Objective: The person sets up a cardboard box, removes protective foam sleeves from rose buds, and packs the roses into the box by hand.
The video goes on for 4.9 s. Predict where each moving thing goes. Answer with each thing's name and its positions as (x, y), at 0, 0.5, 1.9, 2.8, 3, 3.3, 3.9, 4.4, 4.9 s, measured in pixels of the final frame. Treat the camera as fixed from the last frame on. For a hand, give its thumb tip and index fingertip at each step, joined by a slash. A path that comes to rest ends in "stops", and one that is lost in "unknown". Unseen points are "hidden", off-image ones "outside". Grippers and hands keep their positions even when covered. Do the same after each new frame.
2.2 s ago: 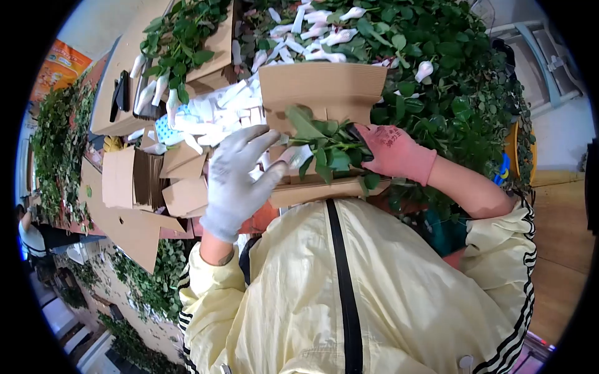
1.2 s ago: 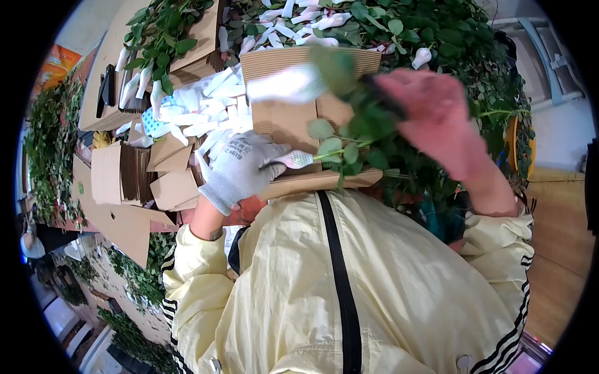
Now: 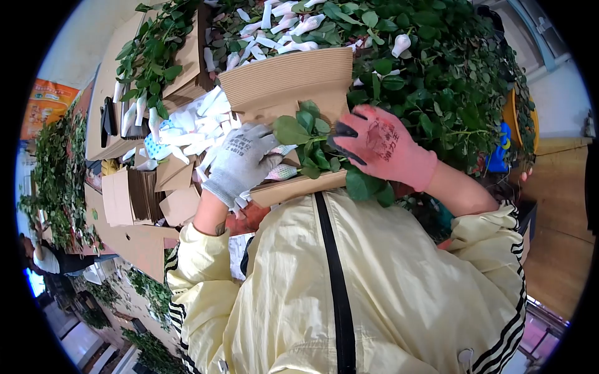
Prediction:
rose with white mesh sleeve: (323, 140) (325, 143) (336, 142) stops
leafy rose with white mesh sleeve: (404, 17) (404, 17) (412, 25) hidden hidden (554, 52) outside outside hidden
white foam mesh sleeve: hidden hidden (363, 40) (363, 40) (363, 40) (363, 40) (363, 40) (363, 40) (488, 18)
left hand: (276, 157)/(278, 142) (273, 160)/(280, 145) (283, 171)/(272, 153) stops
right hand: (349, 153)/(338, 137) (363, 160)/(346, 142) (414, 38)/(410, 37) unknown

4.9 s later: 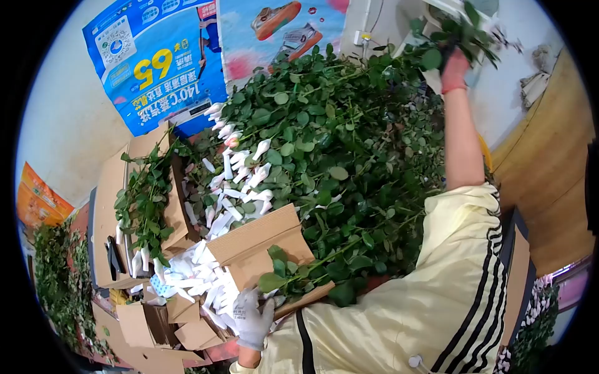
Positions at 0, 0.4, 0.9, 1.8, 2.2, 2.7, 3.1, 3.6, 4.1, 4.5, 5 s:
pink rose with long leafy stem: (445, 45) (427, 84) (469, 51) (473, 73) (497, 106) (480, 142) (413, 140) (462, 115) (450, 139) (527, 178) (413, 156)
white foam mesh sleeve: (386, 120) (456, 67) (526, 56) (524, 83) (578, 157) (514, 234) (430, 216) (575, 249) (560, 271) (515, 307) (439, 267)
loose sprig of pale green leaves: hidden hidden hidden hidden hidden hidden hidden (261, 119) (237, 132) (229, 125) hidden
reddish leafy side shoot: (505, 41) (473, 73) (539, 66) (532, 68) (571, 167) (496, 195) (409, 216) (567, 217) (556, 244) (514, 241) (432, 230)
left hand: (270, 302)/(260, 292) (270, 302)/(261, 291) (270, 303)/(261, 293) (270, 304)/(260, 292) (250, 266)/(241, 241) (318, 222)/(317, 197) (272, 254)/(269, 228) (245, 153)/(205, 106) (241, 144)/(235, 130) (253, 142)/(239, 119) (383, 247)/(398, 208)
right hand: (441, 46)/(439, 42) (432, 83)/(433, 72) (482, 54)/(485, 48) (480, 82)/(476, 69) (525, 122)/(521, 110) (504, 161)/(501, 147) (423, 150)/(425, 132) (501, 164)/(500, 146) (518, 196)/(519, 176) (528, 221)/(536, 201) (406, 190)/(403, 147)

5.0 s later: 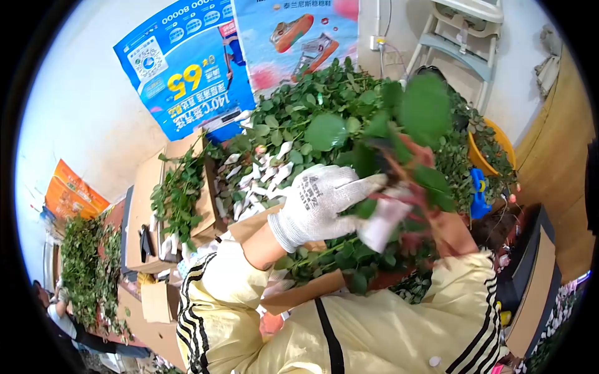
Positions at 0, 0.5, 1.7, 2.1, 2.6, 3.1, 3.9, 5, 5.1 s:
pink rose with long leafy stem: (398, 140) (348, 167) (359, 194) (376, 175) (370, 178) (394, 170) (356, 164) (279, 128) (237, 106)
white foam mesh sleeve: (384, 221) (302, 218) (357, 267) (399, 230) (382, 240) (417, 225) (372, 229) (168, 133) (116, 165)
reddish leafy side shoot: (419, 210) (326, 208) (269, 135) (241, 147) hidden hidden hidden hidden hidden
left hand: (363, 220)/(374, 183) (329, 212)/(323, 175) (282, 146)/(286, 144) (263, 158)/(252, 153) (346, 187)/(342, 165) (259, 163)/(241, 140) (368, 229)/(372, 204) (180, 149)/(173, 119) (150, 172)/(122, 147)
right hand: (391, 171)/(384, 132) (338, 195)/(328, 166) (362, 213)/(367, 190) (373, 189)/(365, 161) (392, 182)/(370, 162) (397, 169)/(377, 158) (365, 162)/(326, 167) (291, 135)/(285, 119) (273, 125)/(252, 104)

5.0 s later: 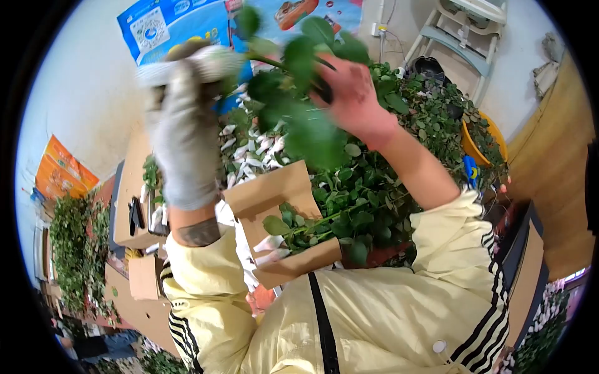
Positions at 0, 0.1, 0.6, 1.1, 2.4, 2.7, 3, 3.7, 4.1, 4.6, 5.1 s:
pink rose with long leafy stem: (299, 73) (261, 49) (260, 114) (305, 127) (310, 162) (311, 162) (309, 162) (329, 171) stops
white foam mesh sleeve: (187, 68) (125, 96) (165, 177) (149, 227) hidden hidden hidden hidden hidden hidden hidden
left hand: (203, 76)/(200, 50) (160, 106)/(136, 79) (167, 174)/(183, 158) (136, 230)/(150, 214) (320, 207)/(302, 166) (323, 210)/(305, 169) (309, 206)/(304, 171) (298, 206)/(291, 166) (308, 197)/(309, 186) (308, 192)/(308, 181) (322, 200)/(306, 157)
right hand: (305, 88)/(301, 71) (291, 73)/(275, 50) (278, 125)/(262, 117) (312, 130)/(303, 115) (316, 197)/(313, 167) (317, 197)/(314, 167) (314, 198)/(311, 169) (322, 183)/(313, 161) (324, 192)/(319, 162) (322, 195)/(315, 161) (324, 199)/(320, 154)

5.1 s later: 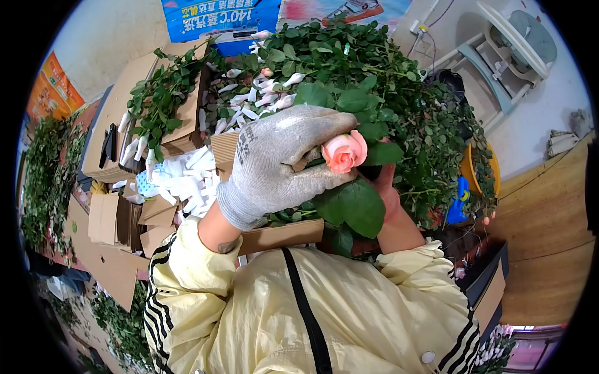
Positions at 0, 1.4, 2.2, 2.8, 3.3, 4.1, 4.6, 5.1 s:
pink rose with long leafy stem: (360, 145) (381, 147) (378, 146) (366, 154) (361, 153) (364, 151) (330, 133) (402, 53)
left hand: (347, 180)/(347, 122) (360, 178)/(364, 127) (350, 166)/(360, 153) (348, 191)/(367, 125) (343, 179)/(352, 137) (348, 179)/(354, 137) (297, 152)/(311, 117) (245, 170)/(244, 129)
right hand: (337, 178)/(346, 125) (353, 177)/(361, 128) (369, 164)/(343, 139) (337, 163)/(332, 130) (340, 163)/(327, 133) (342, 168)/(332, 130) (378, 138)/(381, 87) (437, 36)/(405, 22)

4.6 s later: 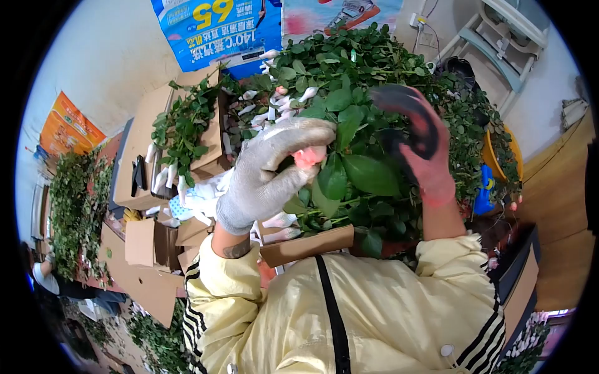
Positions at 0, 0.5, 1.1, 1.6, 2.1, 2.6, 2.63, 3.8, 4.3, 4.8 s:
pink rose with long leafy stem: (342, 150) (397, 62) (295, 179) (313, 187) (298, 191) (307, 187) (309, 186) (313, 182) (320, 180) (317, 176)
left hand: (316, 169)/(324, 137) (273, 189)/(268, 153) (302, 246)/(291, 220) (268, 232)/(266, 220) (283, 247)/(287, 237) (286, 241)/(288, 229) (287, 241)/(288, 229) (292, 196)/(298, 192) (306, 189)/(303, 182) (309, 201)/(302, 185)
right hand: (387, 146)/(382, 99) (425, 38)/(393, 31) (303, 188)/(291, 178) (320, 203)/(308, 189) (287, 213)/(279, 205) (306, 204)/(289, 182) (306, 203)/(290, 183) (328, 189)/(316, 172) (319, 190)/(304, 169) (321, 177)/(314, 163)

